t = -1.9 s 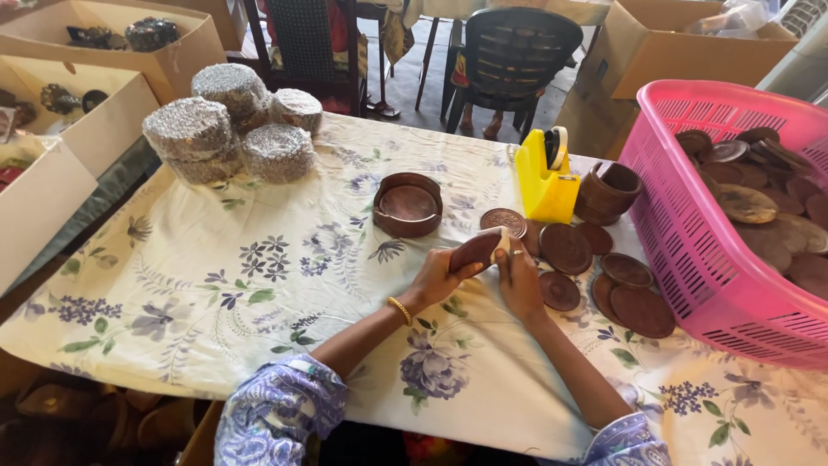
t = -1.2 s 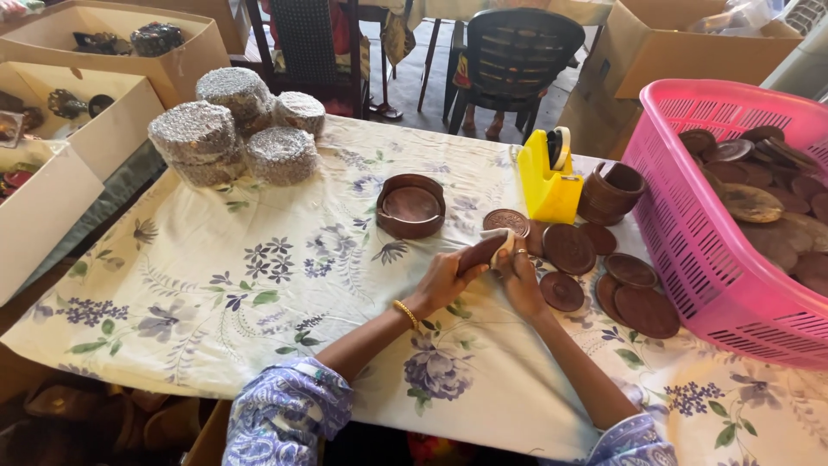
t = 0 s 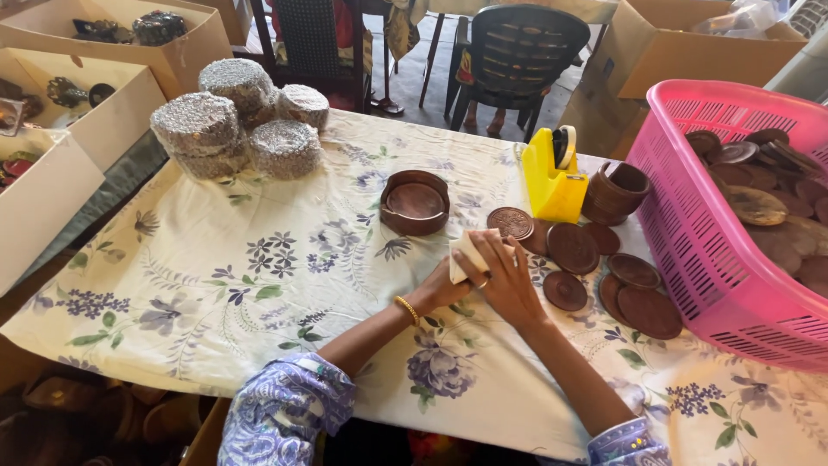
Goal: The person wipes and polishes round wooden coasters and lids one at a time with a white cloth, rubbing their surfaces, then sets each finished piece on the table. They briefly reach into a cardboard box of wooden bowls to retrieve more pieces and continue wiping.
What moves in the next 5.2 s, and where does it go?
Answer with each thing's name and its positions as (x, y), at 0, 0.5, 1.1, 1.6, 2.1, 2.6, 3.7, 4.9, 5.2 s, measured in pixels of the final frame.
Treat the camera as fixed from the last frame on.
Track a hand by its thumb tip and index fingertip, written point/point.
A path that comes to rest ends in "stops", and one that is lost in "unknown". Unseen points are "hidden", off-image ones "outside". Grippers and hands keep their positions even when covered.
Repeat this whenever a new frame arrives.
white polishing cloth: (466, 255) (514, 238) (512, 242) (492, 240) (462, 259) (469, 252) (491, 241) (468, 255) (471, 256)
round dark wooden coaster: (476, 269) (489, 259) (487, 256) (480, 266) (475, 237) (484, 243) (478, 266) (494, 259) (479, 246)
left hand: (477, 275)/(482, 268) (492, 274)/(484, 254) (494, 276)/(487, 262) (488, 275)/(483, 261) (451, 232)/(471, 245) (450, 234)/(476, 243) (488, 293)/(488, 248) (485, 298)/(484, 257) (477, 285)/(480, 252)
right hand: (481, 264)/(465, 244) (513, 244)/(515, 229) (510, 252)/(512, 235) (494, 255)/(487, 227) (463, 277)/(471, 236) (458, 284)/(465, 238) (488, 260)/(495, 243) (492, 269)/(479, 256) (480, 270)/(472, 261)

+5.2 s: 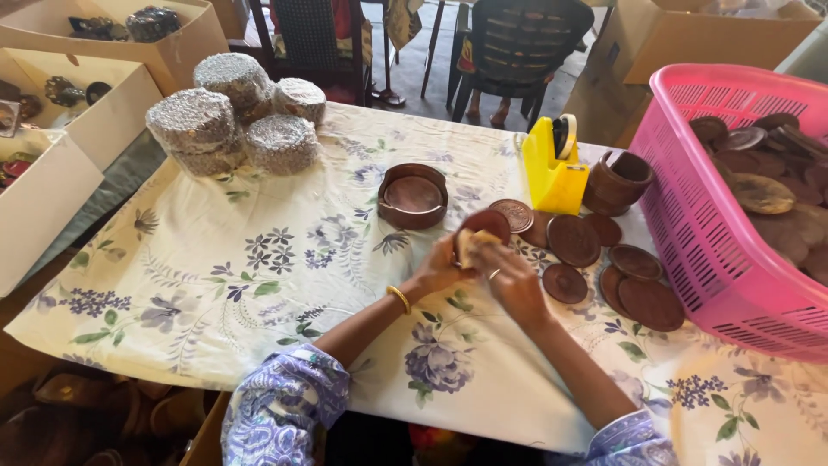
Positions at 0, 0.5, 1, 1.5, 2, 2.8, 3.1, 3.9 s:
white polishing cloth: (475, 246) (488, 231) (498, 239) (505, 234) (474, 251) (495, 255) (475, 254) (509, 242)
round dark wooden coaster: (483, 236) (481, 255) (476, 255) (483, 252) (477, 258) (464, 231) (472, 251) (482, 246)
left hand: (481, 275)/(483, 242) (480, 278)/(481, 250) (477, 269)/(479, 257) (481, 266)/(487, 243) (477, 269)/(476, 270) (467, 236)/(444, 204) (455, 238)/(482, 229) (482, 243)/(490, 246)
right hand: (484, 260)/(475, 251) (495, 251)/(478, 232) (505, 248)/(500, 230) (503, 246)/(503, 228) (482, 265)/(470, 244) (484, 261)/(496, 237) (482, 266)/(484, 230) (505, 250)/(512, 229)

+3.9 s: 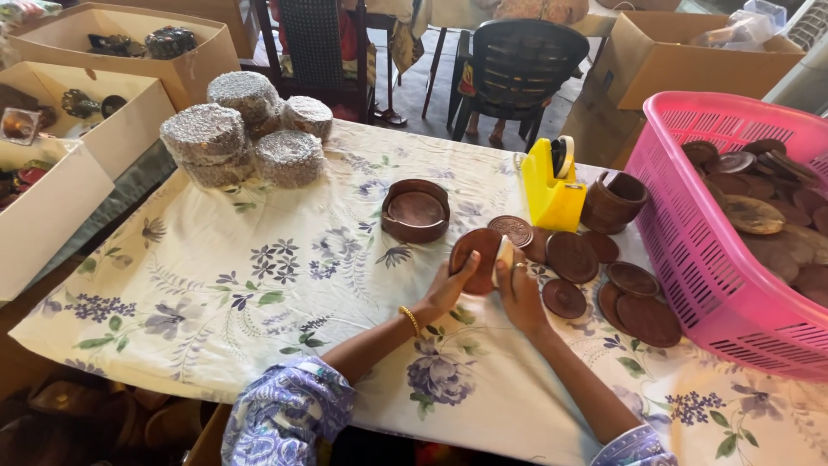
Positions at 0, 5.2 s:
white polishing cloth: (505, 255) outside
round dark wooden coaster: (477, 259) (419, 190)
right hand: (500, 263)/(507, 243) (822, 232)/outside

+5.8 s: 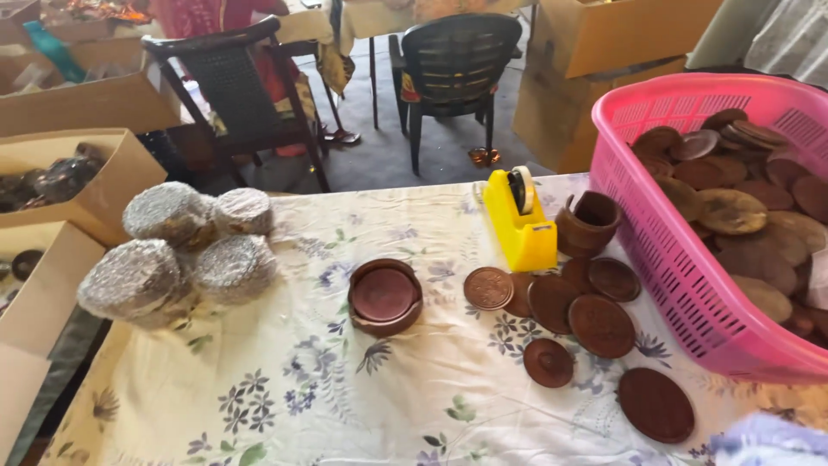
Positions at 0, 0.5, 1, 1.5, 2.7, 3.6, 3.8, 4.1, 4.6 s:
white polishing cloth: (673, 276) (543, 315) (406, 324) (406, 323) (536, 310) (442, 371) (464, 352) (466, 344) (495, 312)
round brown wooden coaster: hidden (524, 261) (376, 286) (375, 294) (489, 345) (449, 348) (457, 355) (459, 348) (468, 346)

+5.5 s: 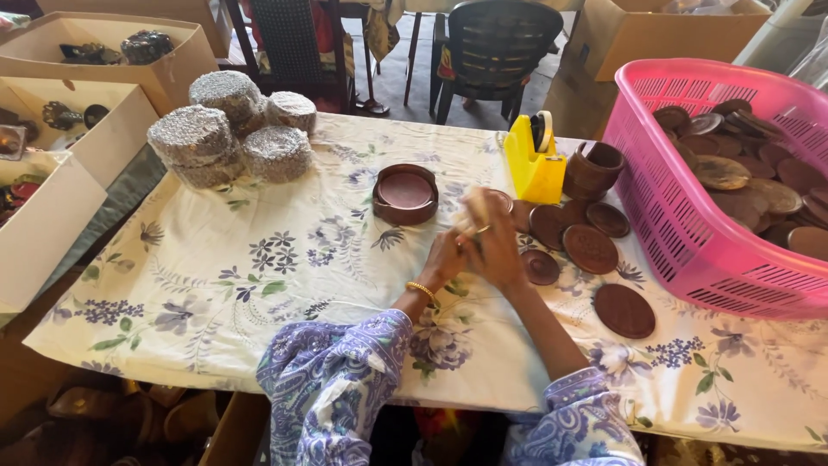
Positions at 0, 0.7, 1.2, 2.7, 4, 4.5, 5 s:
white polishing cloth: (468, 220) (489, 215) (507, 217) (519, 215) (508, 229) (532, 221) (459, 223)
round brown wooden coaster: (466, 243) (476, 237) (478, 232) (494, 236) (486, 234) (480, 227) (474, 233)
left hand: (473, 243)/(472, 229) (486, 252)/(482, 226) (484, 246)/(472, 230) (493, 251)/(486, 230) (488, 249)/(474, 226) (478, 236)/(469, 224) (466, 250)/(466, 241)
right hand: (461, 234)/(468, 201) (487, 222)/(490, 213) (503, 221)/(510, 232) (520, 214)/(515, 211) (503, 225)/(508, 214) (540, 213)/(544, 211) (466, 237)/(458, 212)

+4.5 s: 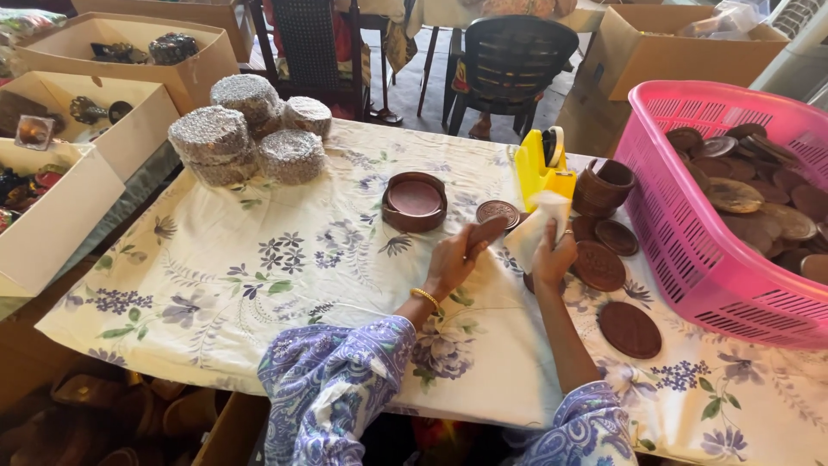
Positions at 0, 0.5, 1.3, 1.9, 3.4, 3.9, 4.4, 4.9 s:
white polishing cloth: (538, 228) (466, 225) (484, 225) (507, 247) (501, 237) (494, 239) (476, 229) (493, 239)
round brown wooden coaster: (486, 232) (481, 237) (472, 245) (494, 238) (488, 241) (482, 238) (474, 252) (482, 248)
left hand: (484, 240)/(476, 228) (472, 254)/(472, 246) (477, 252)/(476, 229) (489, 252)/(482, 233) (486, 254)/(482, 241) (480, 250)/(477, 235) (487, 262)/(482, 250) (484, 262)/(478, 259)
right hand: (547, 220)/(550, 219) (472, 239)/(466, 214) (526, 232)/(509, 204) (510, 239)/(507, 217) (502, 241)/(508, 210) (496, 231)/(495, 212) (493, 244)/(474, 225) (497, 244)/(495, 217)

